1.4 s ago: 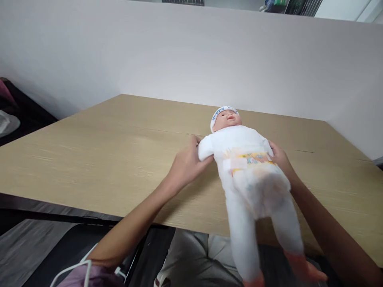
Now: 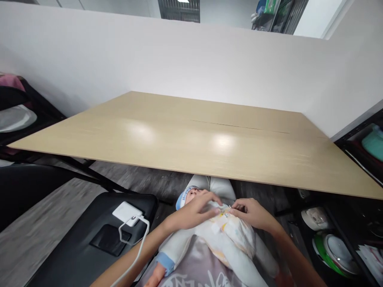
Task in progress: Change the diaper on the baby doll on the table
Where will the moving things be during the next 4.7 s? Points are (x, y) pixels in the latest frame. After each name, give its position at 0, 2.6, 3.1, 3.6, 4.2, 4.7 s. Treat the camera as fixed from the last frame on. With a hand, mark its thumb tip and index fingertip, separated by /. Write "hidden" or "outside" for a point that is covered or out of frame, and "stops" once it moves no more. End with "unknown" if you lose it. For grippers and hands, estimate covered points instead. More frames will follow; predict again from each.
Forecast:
baby doll in white outfit: (209, 223) (208, 225) (209, 223) (200, 224) (227, 181) (223, 166)
white diaper with orange print: (230, 235) (218, 184) stops
left hand: (218, 211)/(221, 209) (248, 277)/(248, 242) (248, 272)/(254, 249) unknown

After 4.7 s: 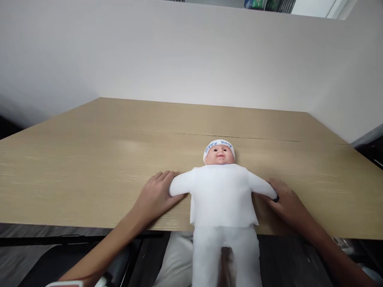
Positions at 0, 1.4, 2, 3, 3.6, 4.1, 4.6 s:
baby doll in white outfit: (223, 211) (218, 143) stops
white diaper with orange print: (218, 241) (218, 241) (218, 241) outside outside (228, 285) outside
left hand: (185, 190)/(180, 180) (190, 140)/(185, 128) outside outside outside/(218, 273) outside/(219, 274) outside/(219, 270)
right hand: (260, 192)/(261, 191) (243, 143)/(247, 134) (262, 249)/(257, 253) outside/(263, 274) outside (265, 260)/(261, 246) outside

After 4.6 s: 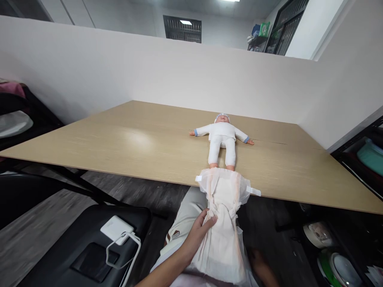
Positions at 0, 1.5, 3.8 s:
white diaper with orange print: (223, 219) (218, 207) (220, 158)
left hand: (217, 217)/(217, 213) (208, 165)/(221, 156) (217, 152)/(224, 146)
right hand: (246, 246)/(250, 253) (212, 196)/(213, 181) unknown

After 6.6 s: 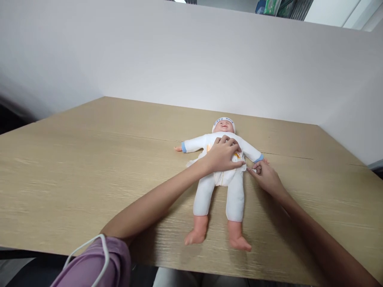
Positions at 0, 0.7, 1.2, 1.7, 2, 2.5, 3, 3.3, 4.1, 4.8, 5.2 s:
left hand: (245, 163)/(240, 154) (237, 164)/(237, 150) (201, 155)/(202, 148) (189, 160)/(189, 159) (187, 152)/(189, 156) (199, 148)/(197, 147) (208, 148)/(210, 146) (208, 153)/(206, 151) (210, 193)/(205, 198) (218, 183)/(215, 183) (219, 182)/(213, 185)
right hand: (247, 166)/(254, 170) (231, 150)/(236, 154) (232, 166)/(226, 151) (208, 153)/(210, 153) (205, 153)/(206, 153) (203, 160)/(203, 155) (211, 151)/(216, 156) (213, 150)/(219, 154) (233, 196)/(232, 196) (226, 193)/(226, 185) (224, 193)/(227, 185)

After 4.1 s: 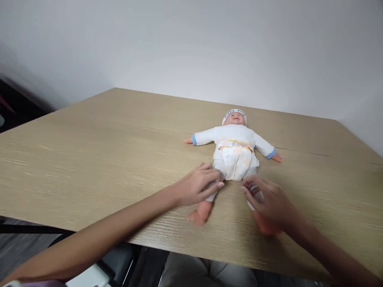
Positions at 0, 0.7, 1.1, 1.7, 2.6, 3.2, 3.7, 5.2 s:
baby doll in white outfit: (234, 150) (236, 148) (235, 147) (235, 148) (235, 148) (233, 147) (254, 181) outside
white diaper with orange print: (234, 160) (236, 158) (236, 159) (236, 159) (234, 161) (233, 159) (265, 202) outside
left hand: (223, 184)/(216, 190) (230, 175)/(226, 175) (231, 175)/(224, 177) (227, 172)/(219, 161) (227, 168)/(223, 165) (213, 140)/(205, 128) (219, 174)/(207, 165) outside
right hand: (245, 189)/(244, 189) (237, 186)/(237, 178) (235, 185)/(238, 178) (243, 172)/(247, 173) (245, 174)/(246, 176) (256, 146)/(260, 138) (270, 163)/(265, 152) outside

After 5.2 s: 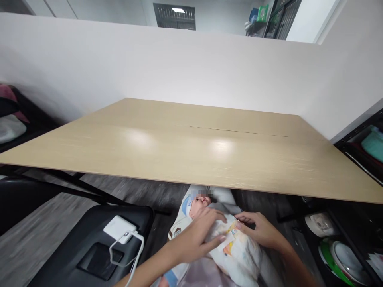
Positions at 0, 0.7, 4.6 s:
baby doll in white outfit: (221, 231) (222, 232) (212, 237)
white diaper with orange print: (238, 250) (240, 247) (222, 194)
left hand: (222, 239)/(226, 226) (227, 241)/(224, 239) outside/(256, 260)
right hand: (236, 224)/(232, 222) (242, 213)/(239, 210) (248, 219)/(254, 209)

